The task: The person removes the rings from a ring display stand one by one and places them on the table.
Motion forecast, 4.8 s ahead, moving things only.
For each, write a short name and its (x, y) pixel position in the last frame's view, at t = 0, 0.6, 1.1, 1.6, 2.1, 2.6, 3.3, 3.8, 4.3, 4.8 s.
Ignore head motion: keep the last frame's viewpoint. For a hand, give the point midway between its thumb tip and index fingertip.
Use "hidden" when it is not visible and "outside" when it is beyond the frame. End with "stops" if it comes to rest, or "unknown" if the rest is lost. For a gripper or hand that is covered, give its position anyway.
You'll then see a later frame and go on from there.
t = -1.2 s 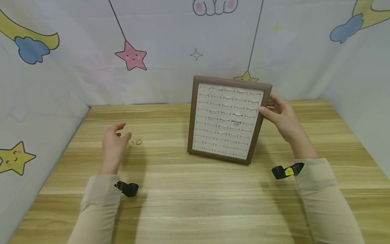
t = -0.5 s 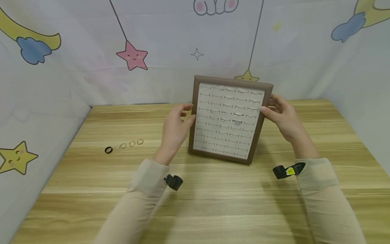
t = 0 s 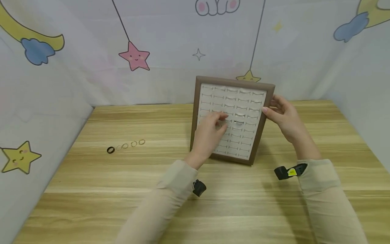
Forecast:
silver ring: (239, 123) (239, 123) (239, 123) (239, 125) (215, 119) (182, 110) (125, 121) (102, 144) (103, 150) (103, 151)
left hand: (224, 121) (237, 125) (237, 125) (235, 129) (214, 120) (182, 110) (125, 120) (103, 142) (104, 149) (104, 150)

